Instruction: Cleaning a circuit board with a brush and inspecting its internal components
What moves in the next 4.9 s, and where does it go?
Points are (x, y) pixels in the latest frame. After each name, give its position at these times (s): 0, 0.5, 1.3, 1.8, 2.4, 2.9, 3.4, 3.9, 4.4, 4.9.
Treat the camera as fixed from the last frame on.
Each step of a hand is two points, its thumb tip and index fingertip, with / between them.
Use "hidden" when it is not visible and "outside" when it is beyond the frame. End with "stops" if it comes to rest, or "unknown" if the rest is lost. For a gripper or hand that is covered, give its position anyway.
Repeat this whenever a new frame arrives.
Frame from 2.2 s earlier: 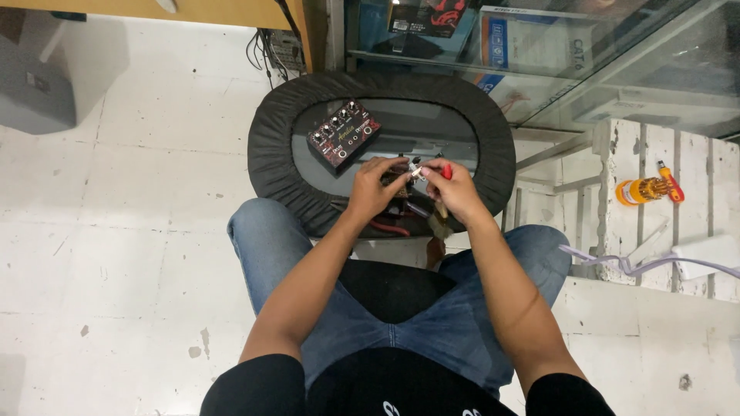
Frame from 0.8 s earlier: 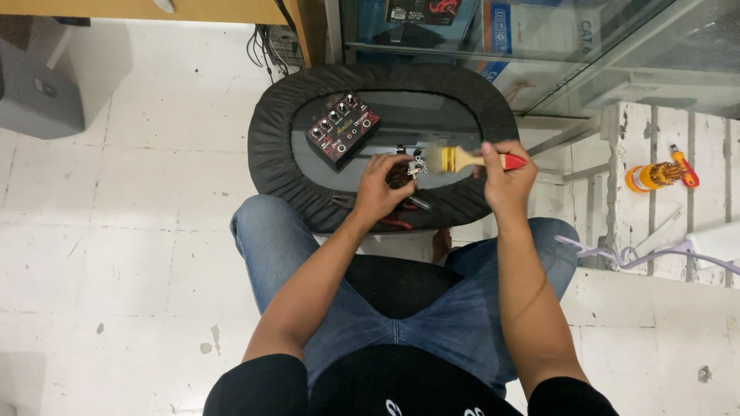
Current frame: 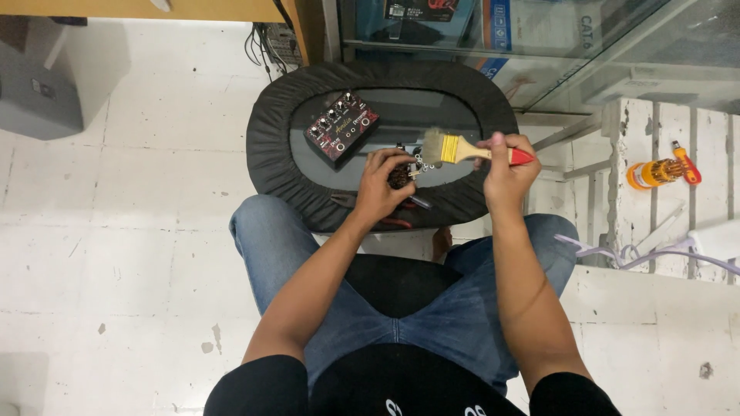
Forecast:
paintbrush with red-tipped wooden handle: (469, 150) (464, 142) (465, 144) (463, 143) (454, 147) (447, 154) (506, 127) (481, 150) stops
left hand: (412, 183)/(413, 160) (414, 179)/(407, 152) (415, 183)/(405, 155) (420, 174)/(413, 148) (420, 169)/(410, 144) (418, 171)/(410, 149) (408, 160)/(403, 138) (393, 162)/(387, 133) (376, 177)/(366, 162) (358, 141)/(380, 148)
right hand: (495, 131)/(488, 147) (492, 139)/(490, 143) (491, 142)/(500, 132) (482, 145)/(497, 134) (466, 150)/(481, 140) (448, 161)/(460, 147) (505, 138)/(511, 137) (481, 161)/(485, 153) (403, 191)/(410, 171) (398, 190)/(406, 167)

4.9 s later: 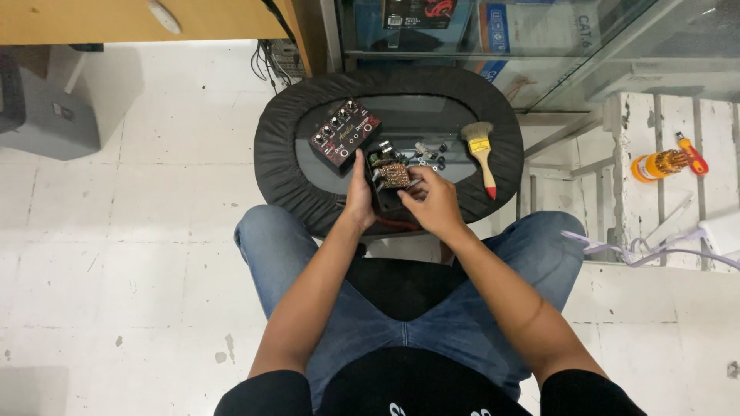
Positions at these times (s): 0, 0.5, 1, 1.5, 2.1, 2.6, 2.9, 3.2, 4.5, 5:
circuit board with potentiometers and switch: (394, 176) (407, 173) (401, 169) (398, 179) (401, 180) (400, 185) (398, 186) (399, 188) (415, 183) (414, 187)
open black pedal enclosure: (388, 188) (396, 185) (395, 189) (389, 184) (394, 185) (396, 179) (395, 181) (395, 182) (415, 185) (414, 185)
left hand: (360, 147)/(383, 153) (372, 148)/(394, 154) (375, 151)/(406, 162) (372, 150)/(400, 160) (378, 152)/(406, 163) (384, 144)/(407, 165) (382, 142)/(403, 159) (380, 145)/(393, 158) (404, 176)/(404, 147) (403, 175)/(405, 149)
right hand: (401, 194)/(408, 171) (414, 177)/(421, 167) (413, 175)/(412, 174) (410, 188)/(410, 189) (407, 194)/(414, 195) (409, 198)/(407, 194) (408, 201)/(403, 194) (416, 195)/(419, 191) (426, 177)/(432, 163) (421, 180)/(428, 168)

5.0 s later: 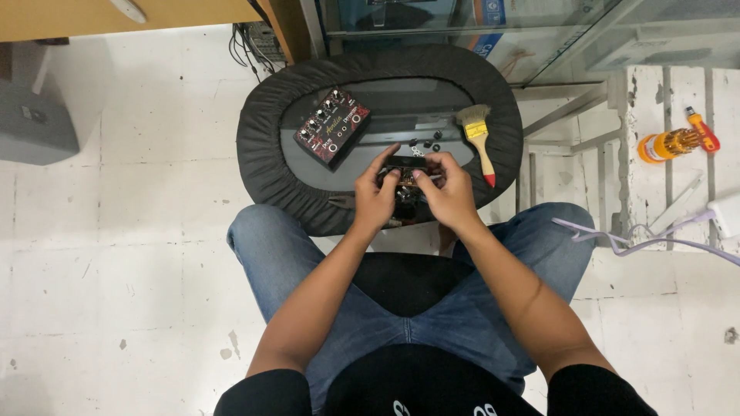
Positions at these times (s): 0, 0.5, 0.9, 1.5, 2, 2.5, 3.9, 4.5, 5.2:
circuit board with potentiometers and switch: (408, 181) (408, 181) (416, 187) (430, 173) (427, 170) (424, 167) (412, 169) stops
open black pedal enclosure: (407, 188) (408, 188) (416, 184) (417, 168) (410, 167) (400, 169) stops
left hand: (396, 170)/(397, 142) (395, 168)/(394, 152) (406, 159)/(402, 150) (392, 156)/(392, 140) (416, 181)/(370, 141) (396, 174)/(371, 143) (387, 147)/(391, 146) (390, 148)/(386, 146) (383, 155)/(389, 141)
right hand: (416, 173)/(422, 160) (415, 175)/(420, 153) (428, 156)/(434, 144) (427, 166)/(439, 137) (418, 170)/(409, 162) (415, 161)/(413, 144) (425, 183)/(417, 171) (422, 186)/(419, 173) (424, 182)/(423, 182)

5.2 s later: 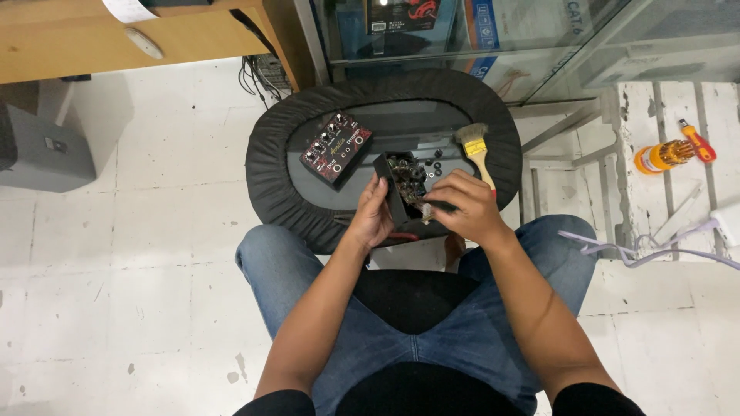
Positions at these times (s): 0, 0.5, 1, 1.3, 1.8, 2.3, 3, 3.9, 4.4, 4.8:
circuit board with potentiometers and switch: (413, 187) (411, 193) (404, 192) (402, 188) (393, 184) (404, 191) (414, 181) (435, 170) (434, 166) (430, 166)
left hand: (386, 174)/(392, 161) (388, 181)/(391, 160) (392, 157)/(397, 184) (385, 163)/(400, 185) (379, 168)/(385, 174) (393, 171)/(393, 181) (395, 171)/(389, 177) (394, 177)/(404, 178) stops
right hand: (426, 198)/(426, 198) (419, 203)/(421, 207) (424, 191)/(434, 167) (417, 190)/(423, 167) (405, 200)/(412, 185) (406, 204)/(407, 187) (417, 186)/(418, 176) (426, 175)/(439, 162) (431, 174)/(446, 157) (424, 168)/(434, 156)

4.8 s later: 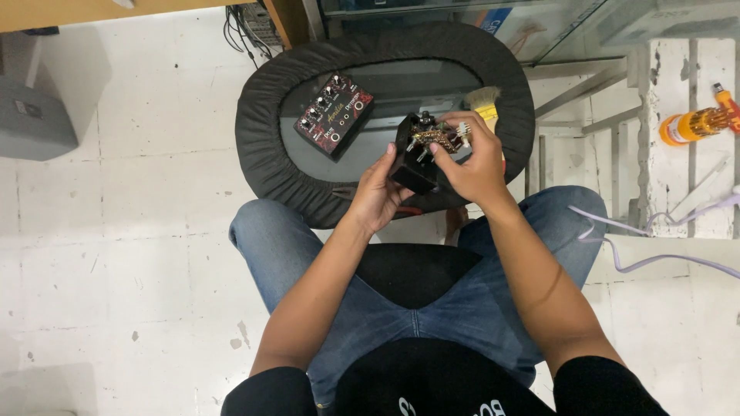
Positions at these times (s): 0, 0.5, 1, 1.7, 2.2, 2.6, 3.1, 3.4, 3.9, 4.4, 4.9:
left hand: (395, 146)/(410, 152) (392, 146)/(408, 150) (393, 145)/(405, 148) (398, 149)/(409, 155) (397, 147)/(411, 152) (396, 147)/(409, 153) (394, 145)/(406, 144) (396, 146)/(405, 138) (391, 146)/(404, 148) (392, 147)/(404, 147) (387, 156)/(396, 137)
right hand: (432, 140)/(443, 126) (422, 152)/(429, 131) (431, 145)/(439, 128) (427, 152)/(439, 141) (421, 152)/(438, 143) (426, 154)/(435, 128) (430, 147)/(433, 127) (439, 142)/(445, 125) (447, 124)/(449, 117) (433, 137)/(447, 126) (432, 149)/(441, 134)

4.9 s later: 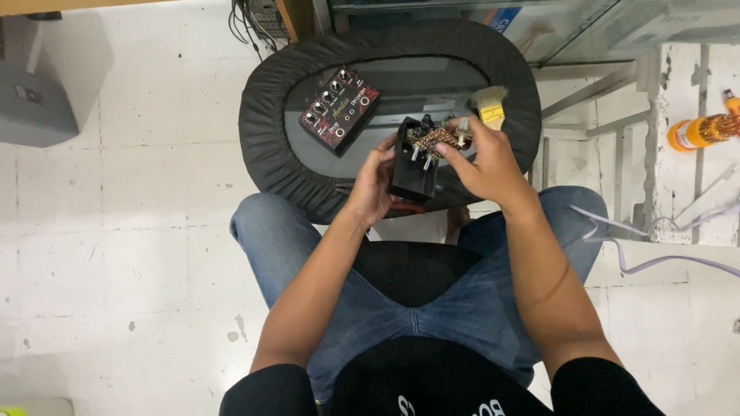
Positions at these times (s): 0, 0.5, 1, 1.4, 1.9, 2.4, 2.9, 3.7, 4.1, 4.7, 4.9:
circuit board with potentiometers and switch: (438, 140) (424, 149) (424, 154) (425, 156) (431, 159) (434, 161) (435, 163) (431, 154) (427, 157) (419, 154) (418, 156)
open black pedal enclosure: (414, 161) (409, 171) (419, 176) (424, 179) (427, 182) (430, 186) (431, 186) (421, 177) (419, 176) (412, 173) (413, 173)
left hand: (393, 152)/(402, 133) (401, 146)/(401, 149) (409, 152)/(405, 154) (413, 154)/(407, 158) (415, 156)/(412, 163) (421, 159)/(417, 167) (423, 158)/(417, 164) (414, 146)/(412, 160) (412, 146)/(406, 157) (401, 147)/(399, 156) (400, 147)/(397, 157)
right hand: (438, 146)/(448, 132) (424, 155)/(431, 137) (417, 171)/(430, 135) (420, 177)/(429, 139) (425, 176)/(434, 146) (426, 181)/(439, 150) (430, 180)/(439, 150) (433, 170)/(438, 140) (428, 172)/(435, 149) (425, 163)/(426, 150) (425, 162)/(424, 155)

